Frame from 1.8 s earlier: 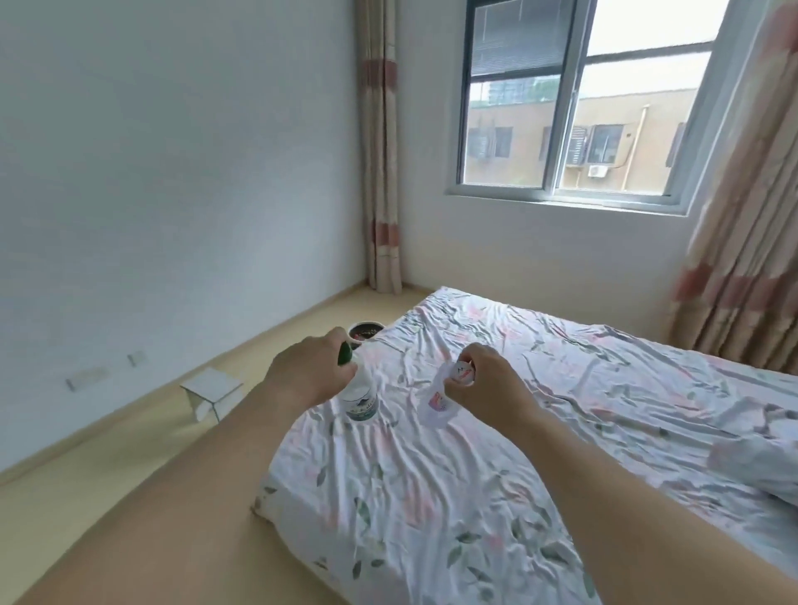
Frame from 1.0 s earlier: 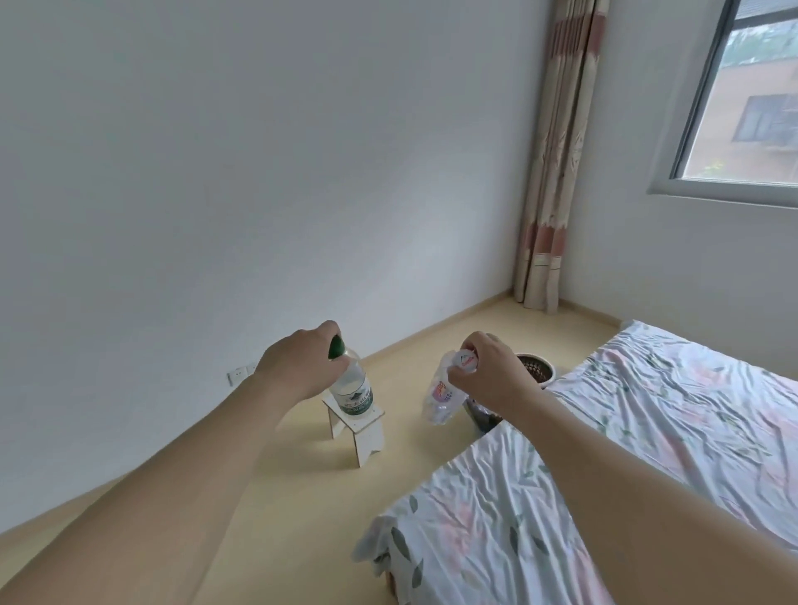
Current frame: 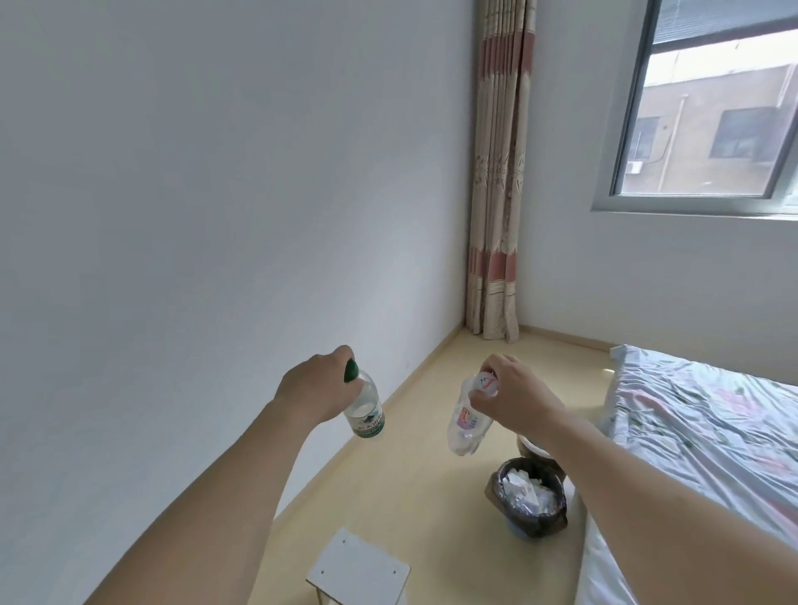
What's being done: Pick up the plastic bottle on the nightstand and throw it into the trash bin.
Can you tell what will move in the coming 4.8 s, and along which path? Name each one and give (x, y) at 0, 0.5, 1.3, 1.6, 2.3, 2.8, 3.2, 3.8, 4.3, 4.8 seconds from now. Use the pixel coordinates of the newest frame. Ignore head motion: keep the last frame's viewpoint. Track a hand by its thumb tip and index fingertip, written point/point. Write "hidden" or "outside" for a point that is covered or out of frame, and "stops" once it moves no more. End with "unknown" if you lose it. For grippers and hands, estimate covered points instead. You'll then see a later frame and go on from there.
green-capped plastic bottle: (363, 404) (399, 298) (518, 265) (544, 284) (548, 389) (546, 390) (560, 337) hidden hidden hidden
clear bottle with pink label: (470, 417) (480, 324) (561, 286) (573, 308) (561, 406) (554, 430) (554, 430) hidden hidden hidden
left hand: (354, 375)/(346, 370) (394, 285)/(387, 282) (517, 265)/(513, 264) (543, 289)/(540, 287) (547, 396)/(543, 392) (543, 395)/(542, 393) (588, 319)/(589, 317) (718, 229)/(729, 223) outside unknown
right hand: (477, 391)/(485, 383) (485, 308)/(493, 303) (568, 280)/(575, 277) (576, 302)/(584, 300) (563, 404)/(566, 400) (564, 404)/(567, 403) (609, 332)/(615, 329) (741, 249)/(769, 239) outside unknown

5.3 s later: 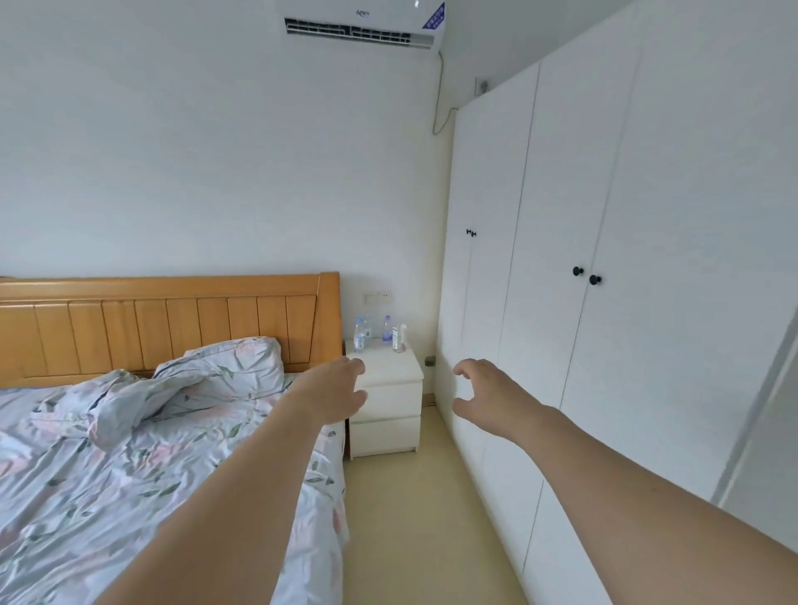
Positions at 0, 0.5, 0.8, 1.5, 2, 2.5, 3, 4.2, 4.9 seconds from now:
blue-capped water bottle: (359, 336) (359, 336) (359, 336) (359, 336) (359, 336) (363, 338) (336, 328) (319, 550) outside
tall clear bottle with white cap and label: (399, 336) (399, 336) (399, 336) (399, 336) (399, 336) (396, 335) (365, 330) (277, 507) outside
left hand: (365, 388)/(364, 366) (385, 321)/(383, 314) (384, 285)/(382, 279) (358, 257)/(355, 254) (359, 292)/(356, 293) (363, 319)/(360, 319) (342, 311)/(339, 311) (335, 498)/(343, 501) unknown
right hand: (456, 398)/(454, 367) (441, 322)/(439, 310) (432, 289)/(429, 280) (391, 261)/(390, 256) (397, 291)/(396, 289) (397, 317)/(397, 318) (363, 308)/(362, 309) (287, 451)/(265, 461) outside

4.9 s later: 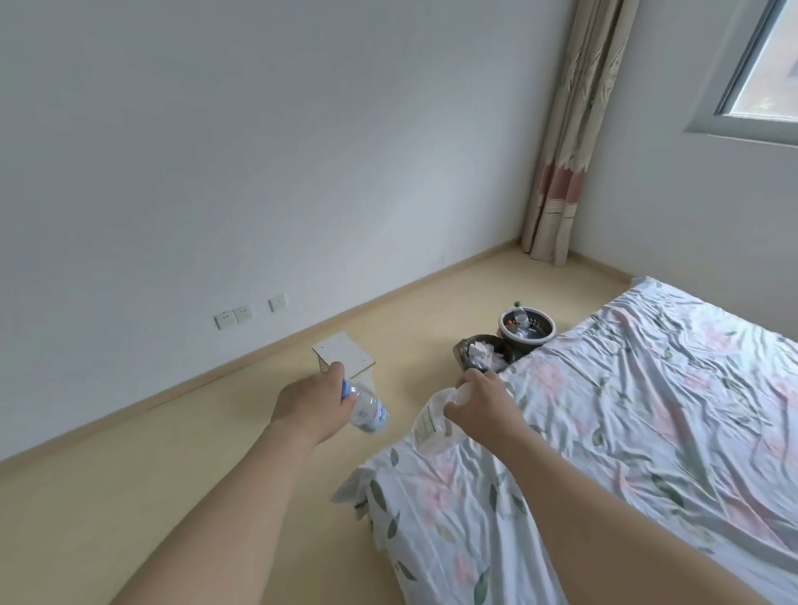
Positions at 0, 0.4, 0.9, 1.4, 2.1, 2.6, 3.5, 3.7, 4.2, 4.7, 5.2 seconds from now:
blue-capped water bottle: (365, 408) (302, 288) (325, 236) (362, 206) (480, 205) (510, 275) (517, 314) (517, 307) (509, 245) hidden hidden
tall clear bottle with white cap and label: (438, 422) (350, 304) (364, 248) (384, 215) (504, 213) (531, 263) (531, 300) (529, 293) (524, 258) (517, 210) hidden
left hand: (346, 387)/(334, 385) (283, 268)/(273, 268) (314, 218)/(309, 218) (349, 196)/(347, 193) (475, 204)/(472, 200) (507, 275)/(504, 274) (514, 317)/(508, 319) (510, 308)/(506, 309) (531, 239)/(533, 241) (573, 232)/(589, 235) (479, 314)/(507, 327)
right hand: (451, 403)/(457, 387) (353, 290)/(364, 281) (366, 234)/(376, 230) (389, 209)/(397, 206) (513, 216)/(522, 221) (534, 275)/(541, 276) (522, 316)/(536, 316) (524, 310)/(539, 312) (538, 247)/(553, 247) (557, 244)/(582, 248) (400, 336)/(411, 360)

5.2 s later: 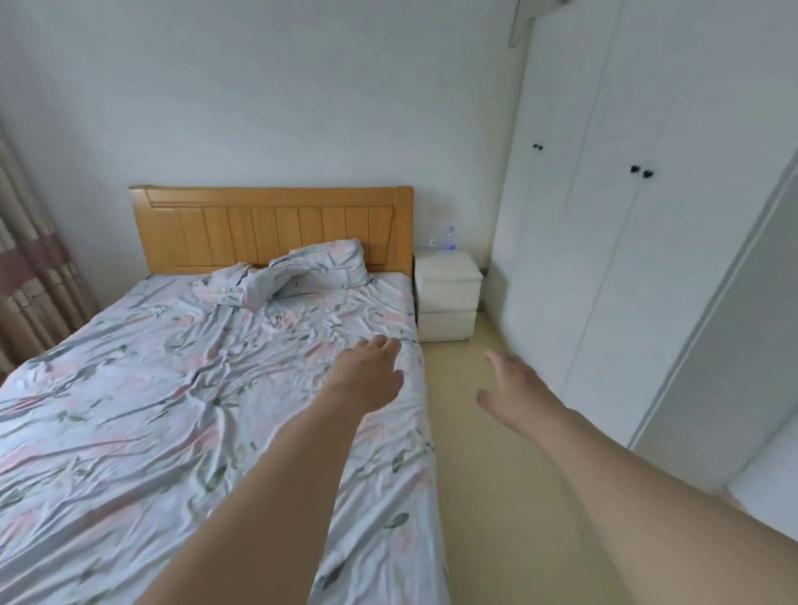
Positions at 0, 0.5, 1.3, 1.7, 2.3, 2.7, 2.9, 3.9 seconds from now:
pale teal water bottle: (433, 241) (433, 241) (433, 241) (433, 241) (433, 241) (433, 241) (433, 241) (397, 239)
water bottle with purple label: (450, 240) (450, 240) (450, 240) (450, 240) (450, 240) (450, 240) (450, 240) (415, 227)
left hand: (401, 364)/(395, 344) (491, 288)/(485, 280) (496, 205)/(493, 200) (471, 187)/(468, 185) (444, 177)/(442, 174) (438, 198)/(436, 198) (440, 213)/(439, 213) (400, 218)/(393, 220)
right hand: (477, 391)/(486, 349) (552, 299)/(550, 278) (535, 209)/(533, 202) (504, 194)/(502, 188) (470, 180)/(470, 176) (462, 201)/(460, 199) (458, 216)/(456, 215) (412, 212)/(411, 210)

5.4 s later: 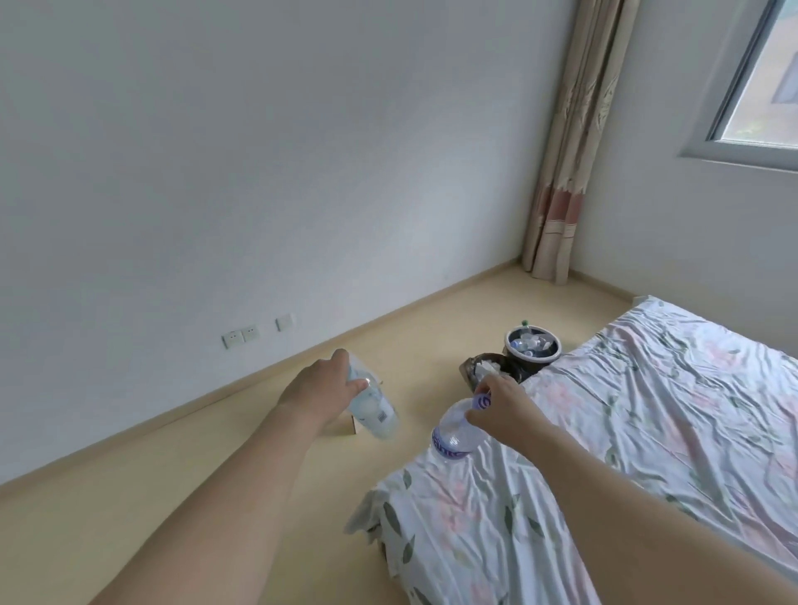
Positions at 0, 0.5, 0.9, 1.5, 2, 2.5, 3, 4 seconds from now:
pale teal water bottle: (372, 403) (342, 288) (380, 257) (459, 244) (510, 272) (515, 326) (515, 333) (515, 334)
water bottle with purple label: (460, 428) (391, 316) (424, 283) (500, 262) (551, 295) (553, 338) (551, 342) (546, 353)
left hand: (363, 375)/(340, 374) (328, 268)/(319, 266) (371, 239)/(366, 237) (455, 229)/(451, 227) (507, 259)/(502, 257) (516, 319)/(513, 316) (517, 326)/(515, 324) (519, 329)/(515, 327)
right hand: (472, 411)/(478, 397) (391, 305)/(398, 297) (424, 273)/(430, 269) (498, 252)/(501, 250) (550, 283)/(554, 283) (550, 330)/(555, 328) (545, 333)/(551, 334) (541, 345)/(546, 347)

